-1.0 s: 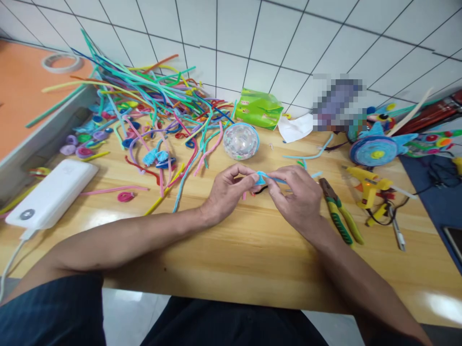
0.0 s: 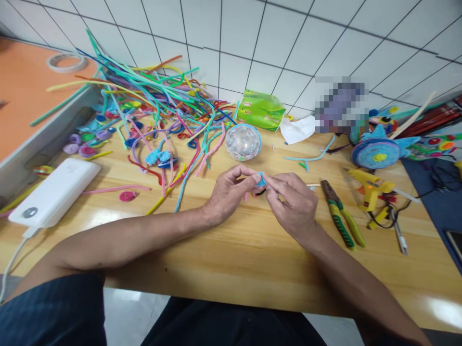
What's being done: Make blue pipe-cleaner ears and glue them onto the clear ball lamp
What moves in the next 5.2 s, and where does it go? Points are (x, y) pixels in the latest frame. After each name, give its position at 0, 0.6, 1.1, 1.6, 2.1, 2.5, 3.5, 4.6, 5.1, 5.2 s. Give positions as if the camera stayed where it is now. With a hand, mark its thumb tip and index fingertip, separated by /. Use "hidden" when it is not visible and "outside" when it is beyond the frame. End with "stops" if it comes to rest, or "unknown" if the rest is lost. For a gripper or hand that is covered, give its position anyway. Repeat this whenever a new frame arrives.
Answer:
solid blue pipe-cleaner ear: (261, 181) (265, 179) (267, 180) (267, 180) (268, 186) (275, 181) (271, 176) (254, 199) stops
left hand: (266, 177)/(257, 179) (266, 176)/(260, 178) (267, 178)/(261, 178) (267, 179)/(263, 178) (274, 187)/(265, 182) (270, 185)/(272, 176) (268, 181)/(266, 170) (258, 184)/(257, 192) stops
right hand: (271, 184)/(257, 176) (271, 181)/(264, 175) (269, 183)/(266, 184) (271, 184)/(266, 183) (270, 180)/(268, 180) (278, 174)/(281, 173) (279, 174)/(277, 176) (264, 184)/(260, 184) (268, 182)/(265, 186) (267, 183)/(263, 187)

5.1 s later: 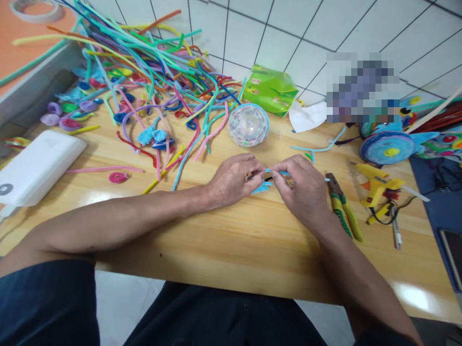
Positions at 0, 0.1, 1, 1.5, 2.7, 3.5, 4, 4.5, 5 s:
solid blue pipe-cleaner ear: (262, 187) (262, 187) (262, 187) (262, 187) (272, 175) (271, 167) (269, 167) (269, 166) (269, 171)
blue pipe cleaner with triangular loop: (274, 172) (274, 173) (262, 173) (265, 170) (278, 168) (274, 164) (273, 164) (273, 164) (275, 168)
left hand: (265, 173)/(262, 178) (263, 173)/(261, 178) (259, 171)/(255, 180) (267, 179)/(260, 167) (270, 178)/(259, 178) (265, 167)/(267, 160) (267, 163)/(266, 161) (268, 167)/(267, 161) (278, 171)/(272, 171)
right hand: (274, 171)/(269, 175) (272, 172)/(267, 176) (267, 175)/(259, 176) (277, 169)/(268, 166) (286, 167)/(284, 170) (282, 166)/(278, 164) (280, 166)/(276, 165) (279, 166)/(276, 165) (280, 170)/(273, 170)

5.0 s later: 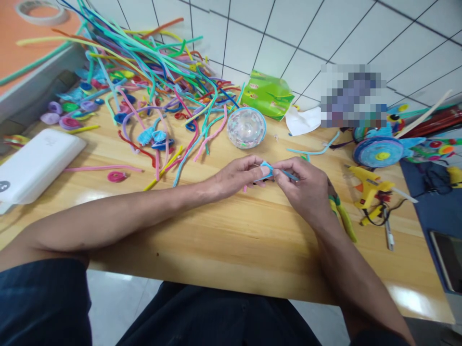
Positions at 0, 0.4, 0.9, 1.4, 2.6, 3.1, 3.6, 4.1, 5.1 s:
solid blue pipe-cleaner ear: (266, 171) (259, 174) (259, 172) (257, 172) (256, 174) (257, 176) hidden hidden hidden
blue pipe cleaner with triangular loop: (271, 169) (269, 175) (268, 171) (267, 172) (267, 174) (266, 175) (263, 176) (263, 175) (264, 179)
left hand: (274, 172)/(268, 172) (283, 184)/(261, 188) (269, 147)/(262, 179) (267, 146)/(257, 176) (260, 159)/(249, 179) (261, 160)/(251, 180) (264, 166)/(254, 184) (264, 165)/(254, 183) (266, 174)/(257, 180)
right hand: (276, 171)/(270, 171) (273, 175)/(265, 178) (274, 173)/(270, 174) (271, 175)/(268, 176) (269, 174)/(264, 177) (270, 175)/(266, 182) (269, 178)/(268, 187) (268, 176)/(266, 183) (273, 173)/(267, 176)

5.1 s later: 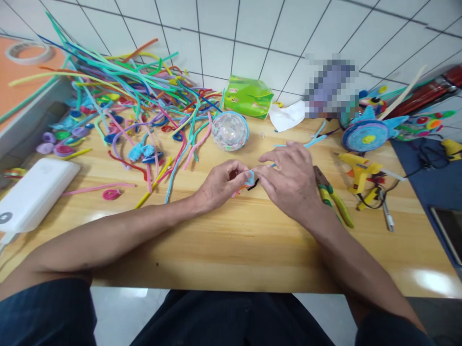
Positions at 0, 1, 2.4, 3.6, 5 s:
blue pipe cleaner with triangular loop: (250, 178) (289, 175) (279, 171) stops
yellow hot glue gun: (359, 169) (359, 169) (320, 184) (319, 183) (323, 184)
left hand: (251, 173)/(244, 180) (292, 180)/(274, 182) (275, 176)/(274, 175) stops
right hand: (257, 172)/(253, 175) (351, 192)/(350, 197) (310, 194)/(306, 184) (310, 193)/(307, 185) (312, 196)/(310, 191)

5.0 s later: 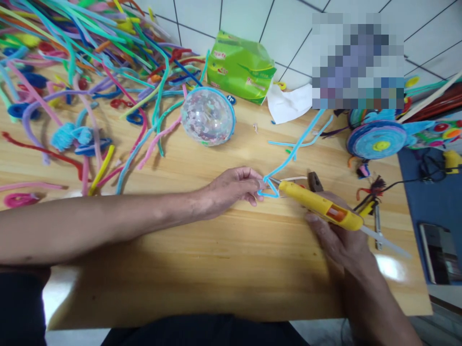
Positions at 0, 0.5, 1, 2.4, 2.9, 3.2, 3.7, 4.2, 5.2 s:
blue pipe cleaner with triangular loop: (270, 183) (272, 182) (271, 184) (271, 184) (268, 178) (265, 175) (264, 179) stops
yellow hot glue gun: (323, 207) (402, 173) (366, 178) (352, 167) stops
left hand: (263, 187)/(263, 187) (273, 189)/(264, 188) (273, 189)/(263, 188) (268, 189)/(264, 189) (270, 185)/(260, 183) (267, 180)/(258, 180) (264, 184)/(259, 183) stops
right hand: (305, 215)/(304, 208) (382, 179)/(373, 178) (368, 194)/(377, 191) (349, 181)/(350, 183) (272, 184)/(274, 180) (271, 177)/(269, 175) (271, 179)/(268, 181) (270, 180)/(267, 183) (269, 182)/(273, 178)

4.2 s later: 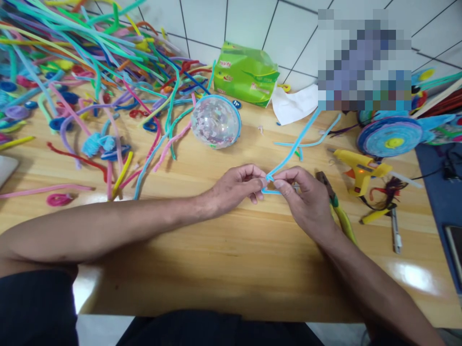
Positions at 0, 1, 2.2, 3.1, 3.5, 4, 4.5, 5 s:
blue pipe cleaner with triangular loop: (270, 180) (271, 182) (272, 191) (272, 193) (268, 191) (273, 195) (270, 192) (274, 183)
left hand: (270, 185)/(266, 185) (270, 186)/(265, 187) (263, 185)/(262, 191) (262, 183)/(264, 188) (267, 181)/(268, 186) (280, 194)/(270, 187) (281, 192)/(269, 189) (273, 176)/(266, 178)
right hand: (276, 180)/(273, 183) (275, 182)/(279, 178) (274, 188)/(264, 191) (275, 188)/(264, 192) (274, 185)/(273, 182) (275, 184)/(275, 184) (274, 184)/(275, 186) (290, 176)/(285, 168)

